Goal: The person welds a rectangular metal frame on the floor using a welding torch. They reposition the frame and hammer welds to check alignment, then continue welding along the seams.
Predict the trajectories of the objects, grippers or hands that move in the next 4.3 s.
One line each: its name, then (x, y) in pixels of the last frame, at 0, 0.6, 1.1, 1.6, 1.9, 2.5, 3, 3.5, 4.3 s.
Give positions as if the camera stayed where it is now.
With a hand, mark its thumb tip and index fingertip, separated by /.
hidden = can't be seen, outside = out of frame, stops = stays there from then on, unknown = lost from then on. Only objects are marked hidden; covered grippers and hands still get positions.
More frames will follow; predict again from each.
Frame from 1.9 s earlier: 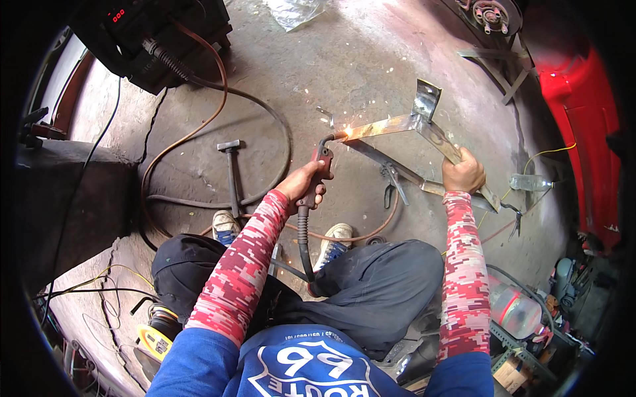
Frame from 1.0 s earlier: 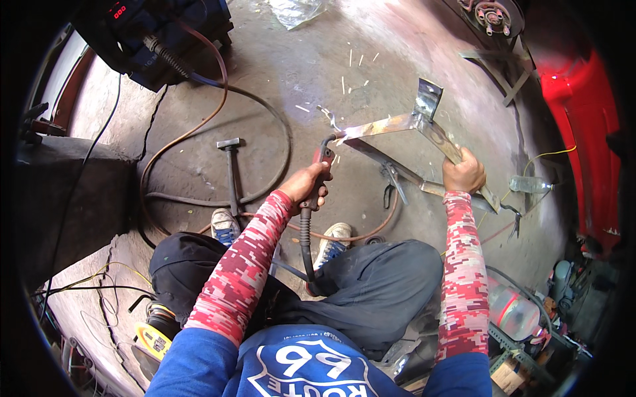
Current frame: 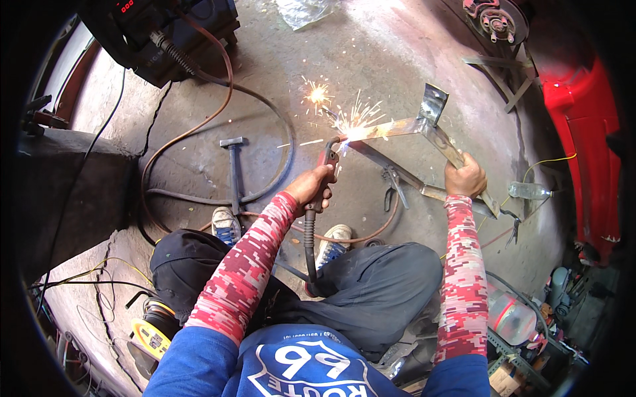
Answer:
red-handled welding torch: (325, 169) (324, 170) (325, 171) (239, 143) (180, 157) (161, 151) (138, 167) (149, 158) (155, 162)
rectangular metal frame: (418, 161) (418, 160) (419, 161) (418, 158) (420, 146) (390, 112) (379, 109) stops
metal ground clamp: (393, 184) (393, 184) (393, 184) (393, 184) (393, 184) (393, 184) (393, 184) (393, 184) (327, 148)
left hand: (331, 167)/(335, 183) (329, 168)/(334, 183) (329, 169)/(334, 185) (243, 140)/(256, 154) (177, 152)/(204, 161) (152, 157)/(180, 155) (135, 175)/(151, 174) (145, 162)/(161, 160) (149, 169)/(171, 164)
right hand: (451, 156)/(458, 154) (452, 156)/(458, 153) (453, 155)/(459, 153) (455, 146)/(458, 154) (456, 137)/(465, 142) (420, 60)/(433, 78) (417, 72)/(425, 66) (344, 160)/(360, 135) (335, 173)/(340, 156)

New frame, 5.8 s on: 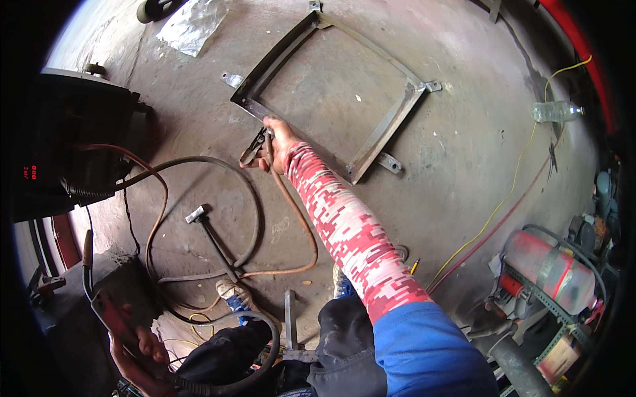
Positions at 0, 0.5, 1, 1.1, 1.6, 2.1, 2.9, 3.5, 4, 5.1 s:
red-handled welding torch: (115, 318) (108, 309) (217, 283) (277, 283) (400, 213) (391, 198) (391, 197) (388, 194) (390, 195) (393, 197)
metal ground clamp: (258, 146) (278, 134) stops
left hand: (110, 328)/(122, 303) (112, 325)/(121, 292) (222, 322)/(251, 275) (278, 316)/(292, 273) (401, 227)/(380, 217) (395, 209)/(372, 206) (393, 207)/(370, 206) (388, 204)/(366, 205) (390, 207)/(369, 205) (394, 210)/(372, 208)
right hand: (266, 117)/(253, 143) (327, 179)/(328, 191) (415, 280)/(410, 260) (430, 304)/(426, 273) (403, 227)/(381, 220) (396, 225)/(384, 213) (390, 222)/(381, 210) (387, 222)/(382, 206) (387, 223)/(382, 207) (389, 225)/(383, 211)

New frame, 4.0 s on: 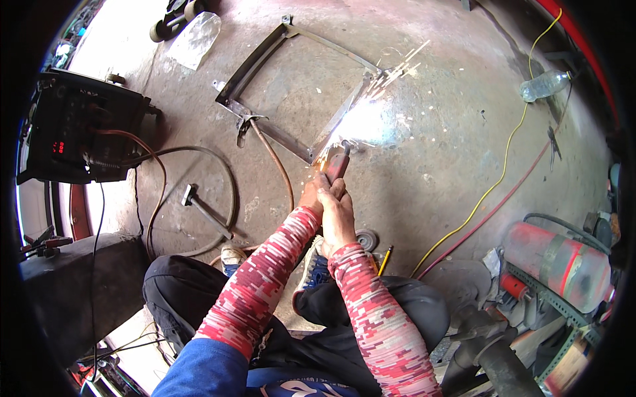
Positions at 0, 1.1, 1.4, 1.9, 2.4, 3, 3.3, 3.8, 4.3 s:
red-handled welding torch: (337, 168) (339, 168) (340, 172) (342, 174) (342, 173) (348, 172) (327, 187) (272, 191) (208, 210)
right hand: (322, 187)/(329, 179) (326, 190)/(328, 182) (328, 190)/(333, 185) (333, 193)/(339, 188) (331, 196)/(343, 190) (343, 189)/(345, 191) (361, 177)/(360, 169) (305, 173)/(274, 175) (207, 168)/(193, 192)

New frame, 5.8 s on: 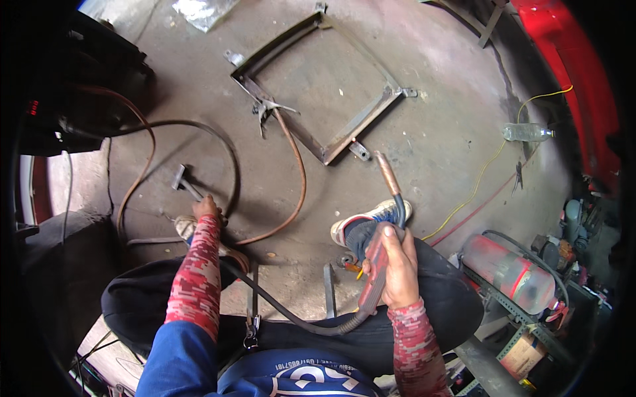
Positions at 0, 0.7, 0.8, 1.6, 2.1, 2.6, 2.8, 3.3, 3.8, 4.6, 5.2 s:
red-handled welding torch: (380, 253) (379, 265) (381, 278) (349, 258) (345, 255) (348, 219) (347, 202) (351, 178) stops
steel hammer: (193, 191) (341, 184) (346, 188) (344, 177) (301, 190) (276, 214) stops
left hand: (210, 195)/(208, 200) (312, 252)/(300, 234) (315, 251)/(300, 238) (300, 283)/(290, 267) (287, 222)/(275, 222) (346, 232)/(343, 222) (362, 222)/(348, 203) (359, 195)/(342, 176) (350, 199)/(332, 181) stops
right hand: (392, 229)/(385, 231) (389, 241)/(387, 245) (393, 254)/(389, 255) (353, 221)/(362, 224) (350, 231)/(355, 235) (359, 194)/(352, 199) (354, 182)/(348, 188) (355, 179)/(336, 186) (350, 187)/(335, 188) stops

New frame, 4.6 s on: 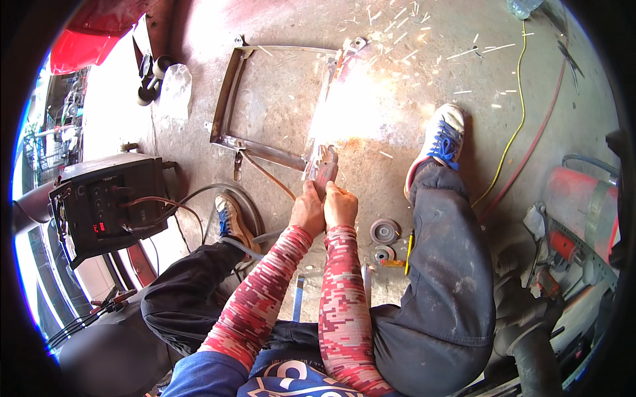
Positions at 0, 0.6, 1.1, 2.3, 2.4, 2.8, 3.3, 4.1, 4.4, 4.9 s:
red-handled welding torch: (326, 174) (328, 176) (332, 175) (331, 180) (331, 179) (330, 180) (331, 180) (334, 186) (331, 181) (330, 180)
left hand: (332, 196)/(313, 186) (334, 195)/(316, 187) (340, 200)/(317, 183) (342, 202)/(320, 187) (342, 202)/(320, 187) (341, 202)/(319, 190) (342, 201)/(320, 190) (340, 208)/(318, 191) (338, 204)/(318, 189) (342, 203)/(320, 189)
right hand: (331, 183)/(324, 190) (336, 183)/(330, 189) (340, 183)/(332, 186) (338, 186)/(333, 190) (339, 186)/(333, 189) (339, 186)/(333, 189) (339, 187)/(334, 191) (340, 193)/(333, 197) (337, 189)/(332, 194) (337, 187)/(331, 191)

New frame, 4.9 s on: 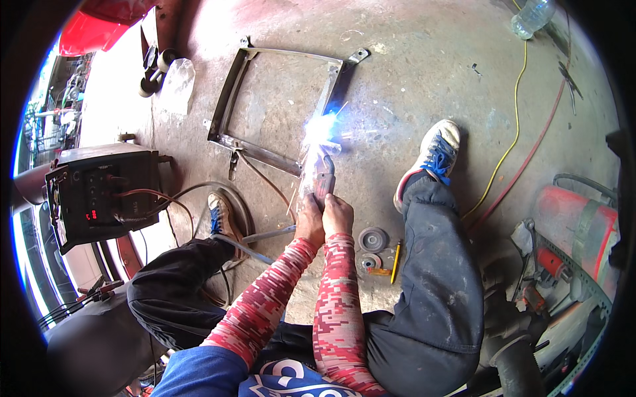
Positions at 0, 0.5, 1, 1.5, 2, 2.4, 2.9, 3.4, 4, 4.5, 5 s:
red-handled welding torch: (323, 186) (323, 194) (320, 194) (319, 193) (319, 193) (319, 199) stops
left hand: (333, 210)/(313, 195) (330, 212)/(312, 198) (327, 211)/(308, 200) (326, 212)/(310, 204) (327, 214)/(309, 202) (328, 219)/(309, 201) (327, 215)/(307, 202) (324, 213)/(307, 202) stops
right hand: (329, 193)/(323, 197) (330, 198)/(324, 206) (323, 197)/(319, 204) (321, 198)/(319, 203) (323, 199)/(318, 202) (324, 197)/(318, 211) (321, 195)/(316, 205) (321, 196)/(315, 203) (320, 198)/(315, 204) (321, 199)/(316, 207) (320, 199)/(315, 211)

